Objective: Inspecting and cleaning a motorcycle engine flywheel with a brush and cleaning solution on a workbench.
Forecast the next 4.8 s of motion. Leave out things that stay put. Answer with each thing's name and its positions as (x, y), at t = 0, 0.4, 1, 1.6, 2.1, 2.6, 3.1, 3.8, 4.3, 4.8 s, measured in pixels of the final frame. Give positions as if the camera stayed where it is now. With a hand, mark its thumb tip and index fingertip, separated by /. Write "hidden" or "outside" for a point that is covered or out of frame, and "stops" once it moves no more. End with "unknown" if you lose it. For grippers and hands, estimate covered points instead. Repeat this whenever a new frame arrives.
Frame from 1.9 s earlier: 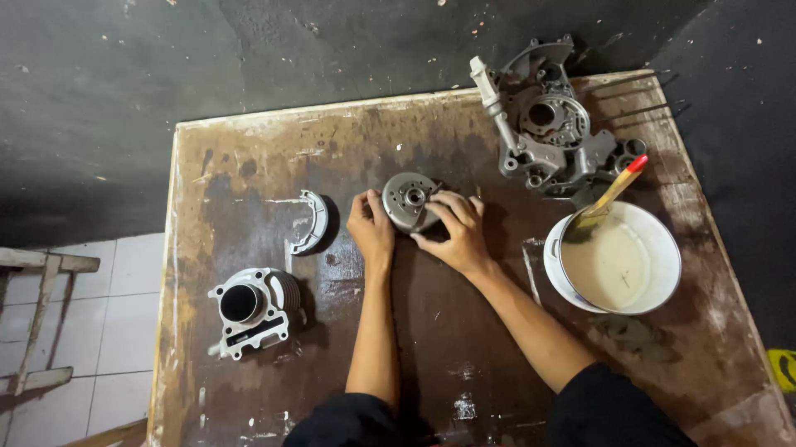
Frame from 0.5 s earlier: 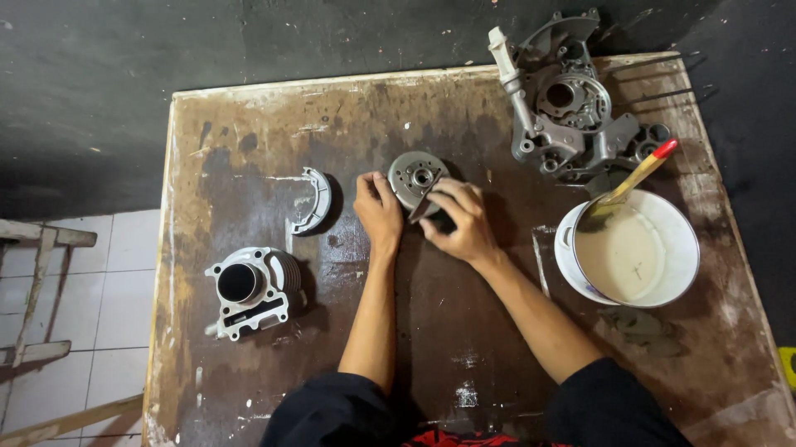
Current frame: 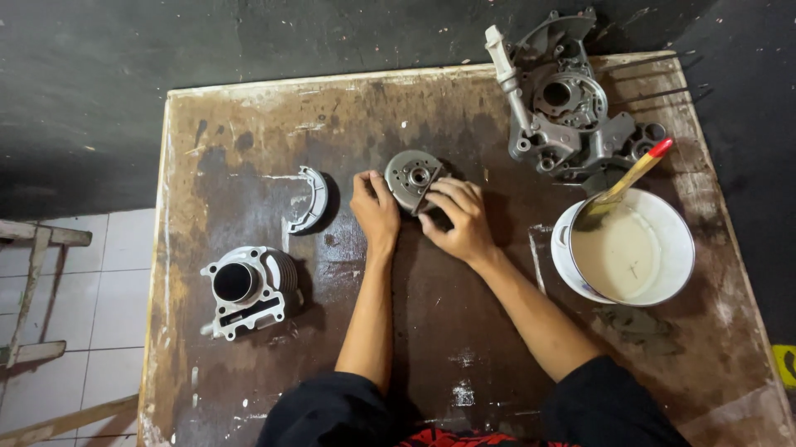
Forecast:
folded piece of sandpaper: (427, 196) (435, 179) (437, 177) (436, 177) (427, 197) (436, 181) (416, 204) (424, 197) (434, 185) (438, 172)
right hand: (423, 215)/(429, 195) (427, 206)/(437, 179) (425, 211)/(440, 178) (421, 211)/(439, 175) (419, 226)/(429, 200) (422, 216)/(435, 187) (418, 225)/(420, 198) (426, 215)/(428, 193) (424, 217)/(429, 193) (420, 213)/(437, 173)

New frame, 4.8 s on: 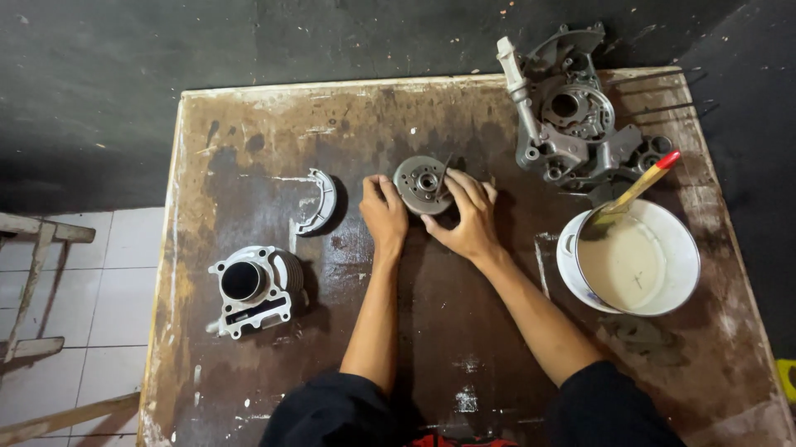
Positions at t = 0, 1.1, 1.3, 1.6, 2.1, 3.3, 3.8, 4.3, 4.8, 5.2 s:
round metal flywheel: (424, 185) (423, 185) (423, 185) (424, 186) (423, 189) (441, 200) (434, 198) stops
folded piece of sandpaper: (445, 176) (442, 191) (448, 181) (449, 183) (451, 179) (448, 197) (447, 189) (435, 190) (434, 191) (448, 184)
left hand: (383, 176)/(384, 179) (383, 175)/(385, 179) (383, 176)/(385, 180) (385, 177)/(387, 178) (388, 180)/(392, 174) (414, 185)/(418, 191) (403, 184)/(415, 198) (403, 183)/(414, 195) (401, 183)/(407, 202) (396, 186)/(408, 200)
right hand: (427, 216)/(444, 177) (428, 224)/(437, 196) (426, 221)/(444, 182) (427, 222)/(447, 187) (425, 230)/(448, 178) (429, 231)/(450, 199) (419, 241)/(436, 190) (416, 243)/(431, 199) (416, 243)/(426, 200) (422, 231)/(443, 187)

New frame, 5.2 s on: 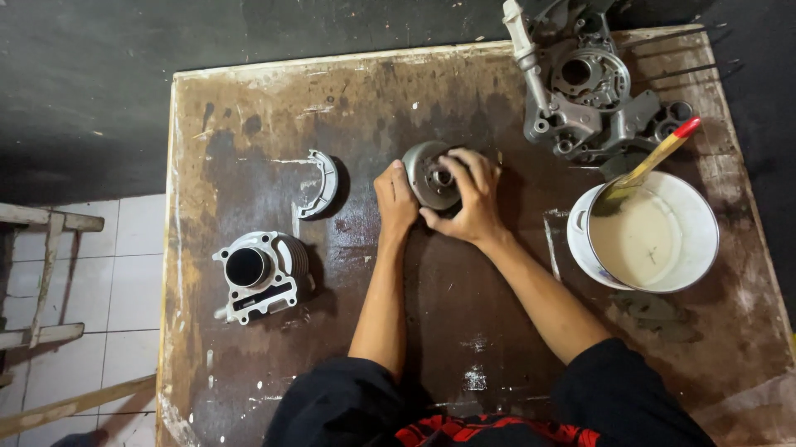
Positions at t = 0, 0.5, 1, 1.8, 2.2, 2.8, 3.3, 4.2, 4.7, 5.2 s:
folded piece of sandpaper: (449, 158) (434, 171) (438, 165) (447, 160) (452, 157) (448, 157) (434, 169) (442, 167) stops
right hand: (424, 208)/(444, 161) (420, 229)/(426, 188) (427, 207)/(434, 178) (427, 200)/(439, 162) (430, 196)/(443, 160) (427, 202)/(444, 162) (421, 217)/(428, 185) (428, 209)/(433, 181) (434, 198)/(438, 173) (432, 203)/(438, 179)

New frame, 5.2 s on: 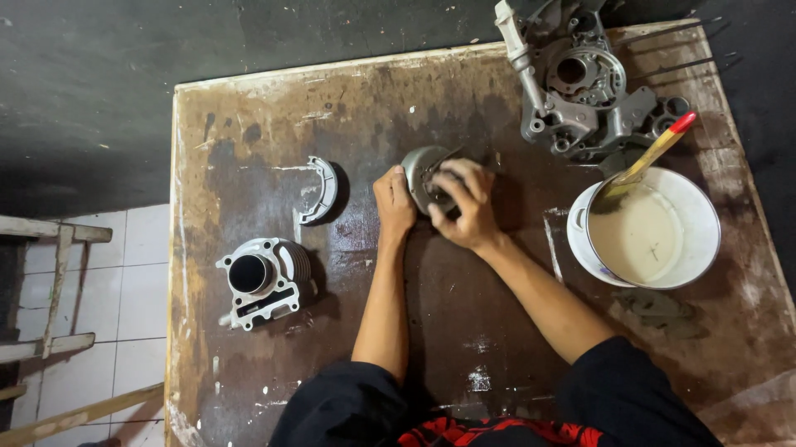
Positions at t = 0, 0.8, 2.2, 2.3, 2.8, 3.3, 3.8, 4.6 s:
folded piece of sandpaper: (444, 166) (429, 174) (438, 172) (447, 165) (442, 169) (441, 169) (453, 171) (430, 192)
right hand: (431, 205)/(437, 181) (421, 223)/(423, 201) (425, 213)/(431, 188) (430, 197)/(440, 169) (427, 209)/(433, 185) (427, 202)/(435, 177) (439, 195)/(456, 155) (444, 198)/(443, 191)

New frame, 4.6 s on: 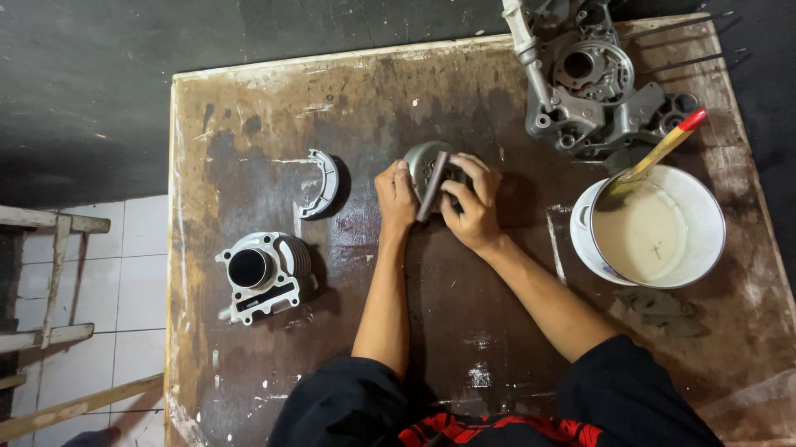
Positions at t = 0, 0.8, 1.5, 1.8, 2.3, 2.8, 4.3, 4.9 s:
folded piece of sandpaper: (433, 185) (423, 188) (441, 163) (429, 176) (440, 163) (445, 156) stops
right hand: (446, 191)/(446, 185) (425, 216)/(427, 188) (462, 170)/(454, 160) (436, 195)/(436, 174) (435, 191)/(443, 165) (435, 187)/(450, 153) (462, 201)/(443, 162) (439, 197)/(441, 164)

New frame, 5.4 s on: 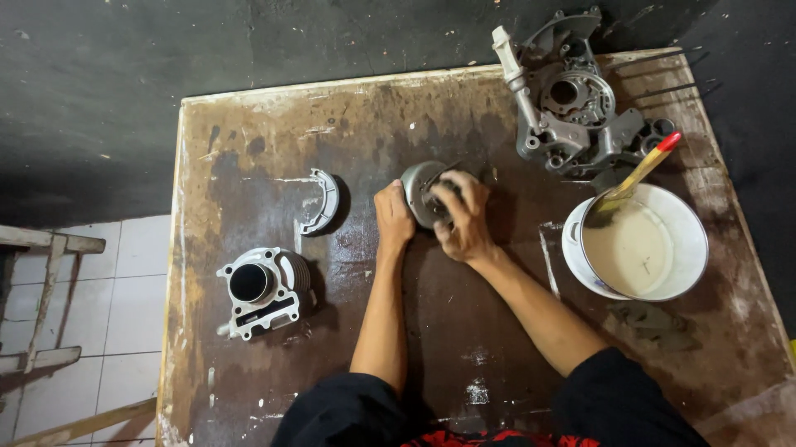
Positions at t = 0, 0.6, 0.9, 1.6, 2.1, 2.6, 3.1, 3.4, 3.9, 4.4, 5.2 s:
folded piece of sandpaper: (443, 179) (442, 174) (445, 174) (439, 176) (447, 173) (435, 177) (431, 177) (425, 188) (430, 185) stops
right hand: (435, 223)/(434, 188) (434, 205)/(438, 181) (430, 203)/(439, 178) (426, 211)/(433, 185) (434, 200)/(441, 176) (427, 218)/(430, 196) (433, 208)/(430, 188) (426, 225)/(423, 207) (432, 210)/(429, 198) (428, 211)/(431, 182) (426, 220)/(425, 196)

